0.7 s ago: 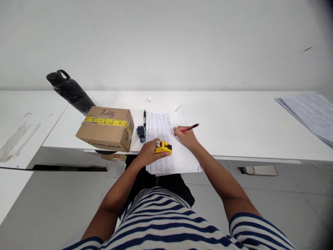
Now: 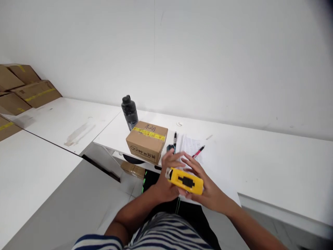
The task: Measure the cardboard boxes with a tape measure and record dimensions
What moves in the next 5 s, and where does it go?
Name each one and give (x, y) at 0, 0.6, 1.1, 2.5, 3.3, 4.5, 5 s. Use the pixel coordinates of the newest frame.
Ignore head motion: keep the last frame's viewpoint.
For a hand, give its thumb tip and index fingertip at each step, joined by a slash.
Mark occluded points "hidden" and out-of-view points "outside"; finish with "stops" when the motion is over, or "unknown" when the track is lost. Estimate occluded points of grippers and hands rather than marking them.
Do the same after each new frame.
yellow tape measure: (186, 181) (171, 169) (188, 142) (152, 116) (166, 110) (142, 123) (140, 126)
small cardboard box with yellow tape: (147, 141) (147, 141) (147, 141) (147, 141) (147, 141) (151, 147) (155, 150)
left hand: (188, 196)/(185, 167) (144, 160)/(138, 156) (137, 127)/(133, 130) (143, 146)/(143, 138) (138, 142)/(139, 135) (136, 137)/(135, 131) (138, 138)/(134, 129)
right hand: (186, 189)/(188, 159) (177, 174)/(170, 161) (189, 150)/(190, 137) (155, 114)/(154, 112) (171, 109)/(168, 111) (137, 129)/(141, 123) (136, 135)/(141, 128)

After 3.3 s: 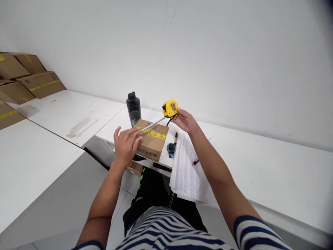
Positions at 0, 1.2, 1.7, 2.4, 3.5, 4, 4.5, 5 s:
yellow tape measure: (170, 108) (147, 119) (144, 123) (157, 127) (160, 126) (155, 119) (214, 144) (205, 173)
red pen: (196, 162) (196, 162) (196, 162) (196, 162) (196, 162) (196, 162) (196, 162) (207, 154)
small cardboard box with yellow tape: (151, 140) (153, 143) (156, 146) (157, 147) (156, 145) (155, 141) (155, 130) (155, 130)
left hand: (141, 137)/(143, 131) (139, 133)/(138, 127) (141, 134)/(138, 125) (142, 132)/(145, 126) (142, 130)/(145, 126) (140, 132)/(137, 124) (203, 163)/(199, 144) (205, 178)/(204, 168)
right hand: (175, 108)/(171, 110) (141, 125)/(145, 120) (140, 130)/(145, 125) (152, 133)/(162, 130) (155, 132)/(160, 123) (149, 127)/(155, 116) (209, 155)/(215, 135) (214, 155)/(208, 150)

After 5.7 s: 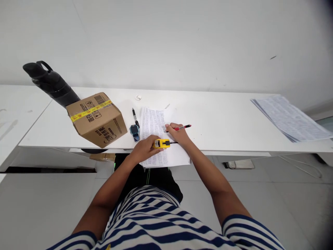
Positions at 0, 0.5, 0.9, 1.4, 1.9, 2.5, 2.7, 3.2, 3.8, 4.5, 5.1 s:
yellow tape measure: (162, 144) (163, 144) (163, 144) (162, 144) (162, 144) (161, 143) (146, 153) (103, 153) (121, 97) (114, 96) (116, 130)
red pen: (179, 128) (178, 129) (178, 129) (178, 128) (179, 126) (179, 128) (147, 128) stops
left hand: (162, 150)/(160, 140) (162, 150)/(161, 140) (163, 150)/(161, 140) (163, 150)/(160, 140) (162, 150)/(160, 140) (161, 151)/(159, 140) (148, 162)/(142, 146) (98, 166)/(89, 154) (34, 137)/(40, 147) (63, 120)/(65, 131) (92, 96)/(88, 100)
right hand: (165, 125)/(172, 134) (166, 127)/(170, 134) (166, 127)/(171, 134) (166, 127)/(174, 134) (167, 127)/(175, 134) (170, 123)/(170, 129) (168, 126)/(168, 116) (101, 171)/(98, 134) (126, 93)/(128, 84) (112, 104)/(117, 91) (104, 140)/(108, 118)

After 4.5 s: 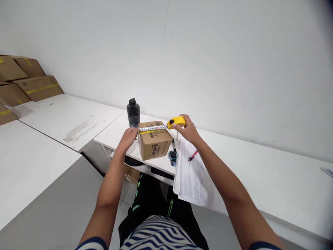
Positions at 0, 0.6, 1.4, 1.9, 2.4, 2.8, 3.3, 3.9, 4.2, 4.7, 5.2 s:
yellow tape measure: (176, 122) (168, 145) (165, 140) (178, 137) (178, 129) (145, 125) (144, 129) (168, 131) (182, 131) (184, 132) (178, 131)
small cardboard box with yellow tape: (155, 140) (155, 140) (155, 140) (155, 140) (151, 139) (153, 144) (155, 147) (153, 143) stops
left hand: (139, 128)/(136, 135) (159, 118)/(153, 120) (157, 120)/(151, 124) (173, 126)/(167, 129) (145, 147)/(139, 129) (137, 140)/(135, 136) (140, 141)/(137, 132) stops
right hand: (173, 126)/(177, 119) (163, 149)/(168, 135) (162, 144)/(167, 132) (174, 144)/(178, 130) (175, 127)/(180, 123) (141, 128)/(146, 121) (139, 135)/(140, 125) (163, 136)/(164, 127) (178, 137)/(178, 128) (180, 137)/(181, 128) (173, 136)/(175, 128)

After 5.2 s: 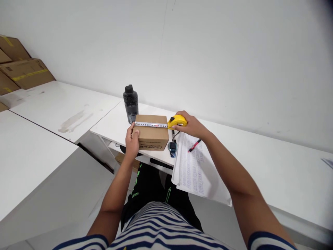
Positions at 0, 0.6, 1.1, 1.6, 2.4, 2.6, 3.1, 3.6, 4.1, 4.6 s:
yellow tape measure: (178, 122) (163, 123) (144, 120) (139, 120) (220, 130) (224, 146) (197, 159) (198, 153) stops
red pen: (195, 145) (195, 145) (195, 145) (195, 145) (195, 145) (195, 145) (195, 145) (225, 146) (224, 156) (224, 156)
small cardboard box with yellow tape: (151, 132) (151, 133) (153, 138) (153, 139) (151, 124) stops
left hand: (136, 131)/(134, 123) (137, 130)/(134, 123) (137, 130)/(134, 124) (137, 131)/(134, 125) (140, 126)/(137, 119) (169, 145)/(163, 133) (203, 163)/(196, 155) (202, 155)/(195, 153) (200, 161)/(193, 149) (199, 161)/(192, 150)
right hand: (173, 127)/(175, 118) (158, 128)/(160, 118) (140, 126)/(140, 116) (134, 126)/(136, 117) (212, 133)/(222, 121) (219, 149)/(222, 139) (206, 142)/(203, 134) (213, 138)/(209, 140) (207, 149)/(213, 159) (207, 150)/(212, 159)

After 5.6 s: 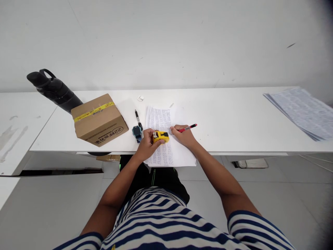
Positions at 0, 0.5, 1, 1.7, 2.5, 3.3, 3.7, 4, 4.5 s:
yellow tape measure: (161, 137) (161, 137) (161, 137) (159, 137) (94, 156) (114, 103) (116, 131) (114, 129) (109, 127)
red pen: (185, 128) (185, 128) (185, 128) (173, 128) hidden (161, 133) stops
left hand: (162, 141)/(154, 133) (162, 141)/(154, 133) (162, 141)/(154, 133) (164, 144)/(155, 133) (74, 162)/(80, 163) (75, 126)/(73, 136) (50, 95)/(58, 101) (92, 99)/(92, 102) (94, 100)/(95, 107)
right hand: (170, 128)/(179, 134) (170, 128)/(180, 135) (171, 128)/(180, 134) (178, 123)/(175, 119) (103, 157)/(76, 150) (116, 107)/(111, 92) (108, 141)/(106, 122) (98, 139)/(100, 125) (94, 135)/(97, 121)

